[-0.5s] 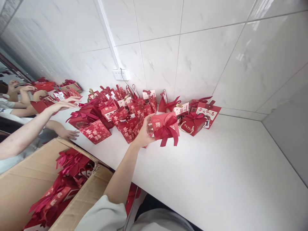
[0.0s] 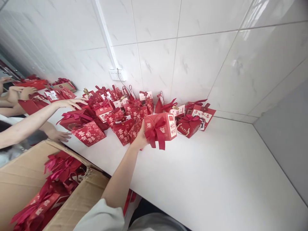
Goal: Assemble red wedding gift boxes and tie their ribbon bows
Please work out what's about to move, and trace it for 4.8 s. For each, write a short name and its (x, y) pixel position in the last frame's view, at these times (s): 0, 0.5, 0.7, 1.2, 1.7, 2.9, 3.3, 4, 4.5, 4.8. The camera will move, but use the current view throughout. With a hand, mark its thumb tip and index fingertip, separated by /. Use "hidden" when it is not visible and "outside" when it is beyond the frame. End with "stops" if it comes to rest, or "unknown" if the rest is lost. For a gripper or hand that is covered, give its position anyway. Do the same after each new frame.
red faceted gift box with ribbon bow: (160, 128) (195, 148) (211, 147) (222, 125) (221, 122) (170, 142) stops
left hand: (159, 140)/(150, 117) (187, 156)/(192, 123) (194, 141)/(198, 117) (194, 119)/(214, 118) (198, 119)/(204, 116) (165, 134)/(156, 142) (168, 135)/(161, 142) (166, 136)/(161, 141) stops

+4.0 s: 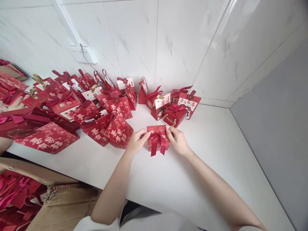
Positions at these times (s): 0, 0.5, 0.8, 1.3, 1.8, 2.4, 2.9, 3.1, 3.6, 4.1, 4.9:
left hand: (150, 133)/(145, 139) (149, 133)/(145, 140) (150, 133)/(145, 139) (150, 134)/(144, 142) (149, 135)/(145, 141) (142, 133)/(145, 142) (146, 134)/(145, 142) (148, 134)/(146, 143) (148, 134)/(145, 142) (146, 132)/(143, 140) (145, 131)/(144, 129)
right hand: (167, 130)/(172, 137) (167, 130)/(172, 138) (167, 130)/(171, 137) (160, 132)/(157, 132) (159, 136)/(159, 137) (180, 120)/(179, 127) (169, 122)/(172, 135) (168, 121)/(171, 135) (166, 127)/(172, 134) (164, 126)/(168, 134) (164, 128)/(163, 129)

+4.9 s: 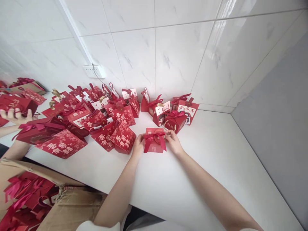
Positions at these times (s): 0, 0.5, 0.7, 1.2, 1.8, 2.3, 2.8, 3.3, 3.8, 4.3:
red faceted gift box with ribbon bow: (155, 141) (158, 137) (160, 132) (162, 137) (162, 138) (160, 136) (158, 132) (160, 132) (157, 127) (158, 127)
left hand: (147, 137)/(146, 135) (148, 132)/(148, 124) (151, 129)/(154, 124) (125, 163)/(130, 154) (89, 174)/(85, 162) (148, 127)/(158, 129) (144, 125)/(153, 121) (148, 128)/(156, 123) (148, 127)/(154, 127) (146, 126)/(154, 124)
right hand: (165, 133)/(165, 134) (169, 134)/(165, 126) (171, 132)/(168, 124) (176, 133)/(172, 131) (173, 136)/(172, 131) (160, 144)/(170, 126) (161, 142)/(168, 124) (161, 140)/(167, 124) (167, 135)/(165, 126) (165, 138)/(164, 128)

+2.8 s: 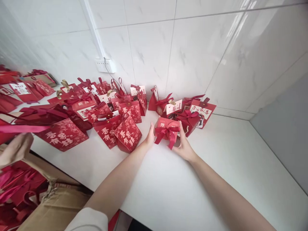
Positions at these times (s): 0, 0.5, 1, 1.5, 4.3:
red faceted gift box with ribbon bow: (167, 131) (170, 131) (166, 125) (168, 124) (179, 129)
left hand: (153, 121)/(162, 119) (158, 125)/(166, 120) (157, 124)/(161, 125) (154, 123)/(162, 122) (179, 140)/(166, 118)
right hand: (171, 142)/(179, 122) (171, 139)/(178, 122) (179, 135)/(176, 124) (175, 137)/(176, 125) (193, 127)/(187, 117)

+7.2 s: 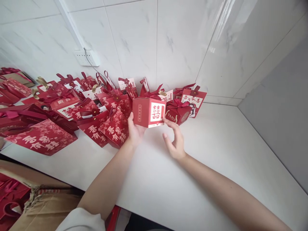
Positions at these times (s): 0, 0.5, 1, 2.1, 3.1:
red faceted gift box with ribbon bow: (149, 112) (162, 121) hidden (167, 146) (166, 143)
left hand: (133, 113)/(144, 108) (158, 129)/(152, 107) (147, 123)/(149, 127) (162, 138)/(165, 141) (190, 153)/(175, 127)
right hand: (164, 135)/(164, 123) (179, 126)/(174, 117) unknown

